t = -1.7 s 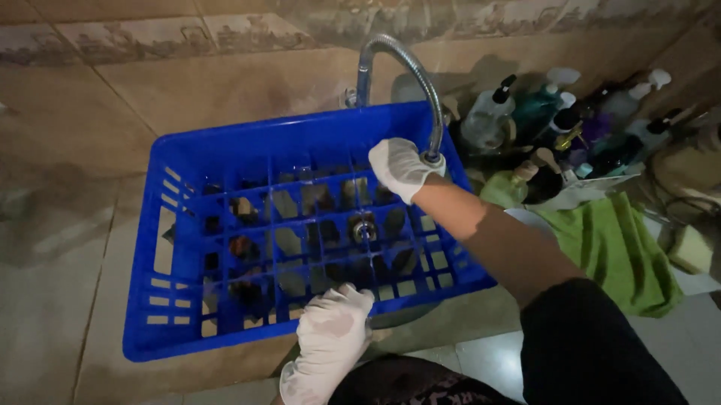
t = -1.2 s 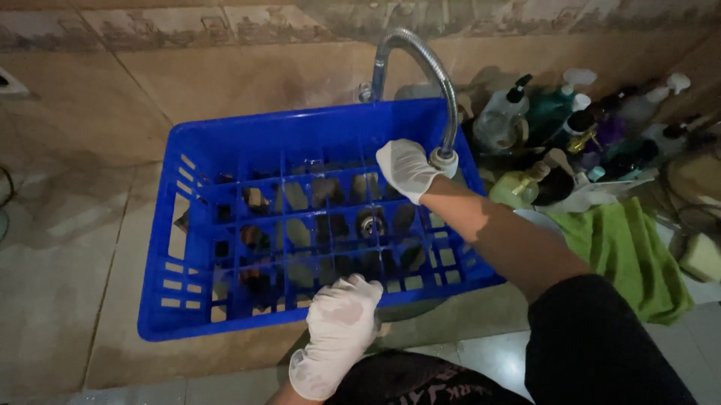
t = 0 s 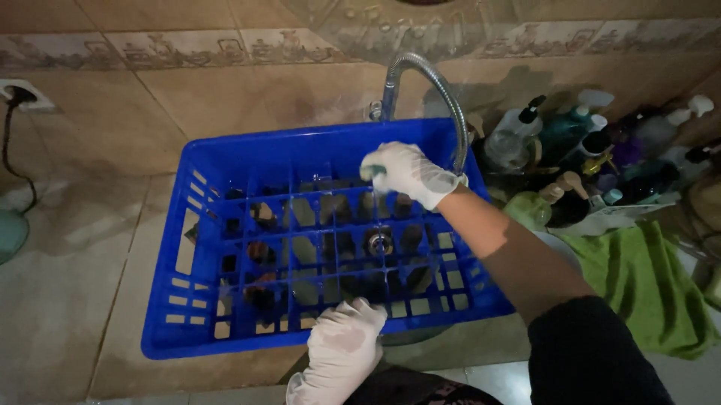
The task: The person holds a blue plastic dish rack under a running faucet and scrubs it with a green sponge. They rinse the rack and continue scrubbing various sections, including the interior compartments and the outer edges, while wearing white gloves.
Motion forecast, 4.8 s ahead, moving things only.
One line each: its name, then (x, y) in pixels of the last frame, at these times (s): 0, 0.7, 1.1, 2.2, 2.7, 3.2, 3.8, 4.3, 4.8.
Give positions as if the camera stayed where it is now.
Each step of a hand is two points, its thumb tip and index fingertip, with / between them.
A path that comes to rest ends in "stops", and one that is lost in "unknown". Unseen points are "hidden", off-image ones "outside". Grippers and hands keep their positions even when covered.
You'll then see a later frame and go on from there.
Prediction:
green sponge: (377, 175) (381, 152) (389, 198) (378, 192) (376, 188) (378, 190) (378, 190) (369, 161) (363, 174)
left hand: (342, 306)/(354, 329) (339, 314)/(355, 328) (343, 313)/(356, 327) (363, 337)/(373, 310) (344, 342)/(356, 316) (303, 373)/(293, 364) (353, 334)/(337, 307) (382, 340)/(343, 329) (382, 336)/(329, 332)
right hand: (377, 177)/(365, 174) (375, 152)/(380, 151) (390, 196)/(380, 175) (386, 197)/(385, 184) (390, 195)/(388, 185) (386, 194)/(386, 184) (380, 190)/(386, 184) (372, 170)/(362, 169) (369, 182)/(367, 183)

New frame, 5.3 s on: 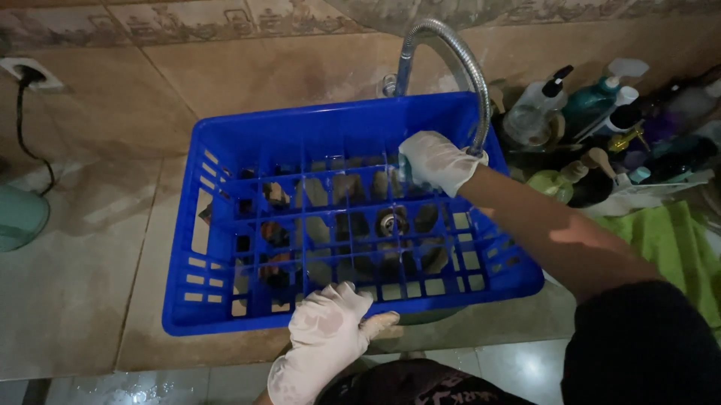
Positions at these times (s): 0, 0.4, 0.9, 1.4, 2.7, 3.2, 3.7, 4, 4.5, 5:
green sponge: (406, 169) (397, 167) (410, 173) (405, 170) (398, 175) (396, 174) (398, 142) (393, 166) (396, 128) (399, 132)
left hand: (397, 319)/(343, 312) (402, 320)/(339, 312) (398, 320)/(341, 311) (399, 318)/(339, 314) (396, 319)/(352, 312) (396, 318)/(347, 314) (394, 317)/(343, 310) (396, 320)/(347, 311) (394, 316)/(347, 311) (385, 310)/(341, 308)
right hand: (422, 176)/(416, 171) (414, 174)/(408, 162) (408, 164)/(397, 171) (380, 145)/(405, 154) (413, 169)/(405, 168) (409, 169)/(405, 169) (406, 153)/(410, 143) (395, 183)/(394, 160) (404, 139)/(409, 137) (406, 144)/(411, 156)

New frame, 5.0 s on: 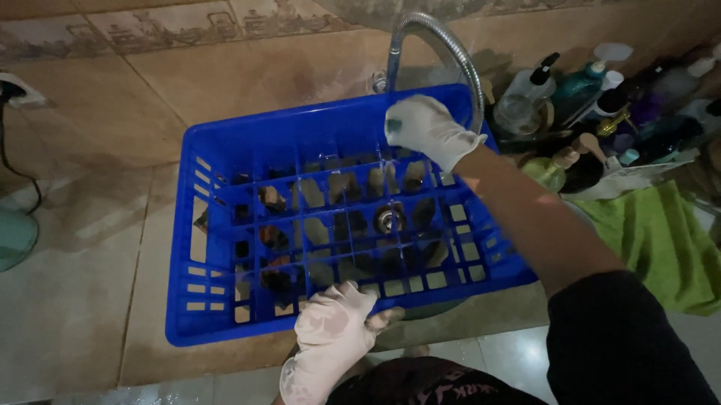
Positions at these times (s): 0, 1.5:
right hand: (401, 139)/(407, 151) (420, 124)/(430, 124)

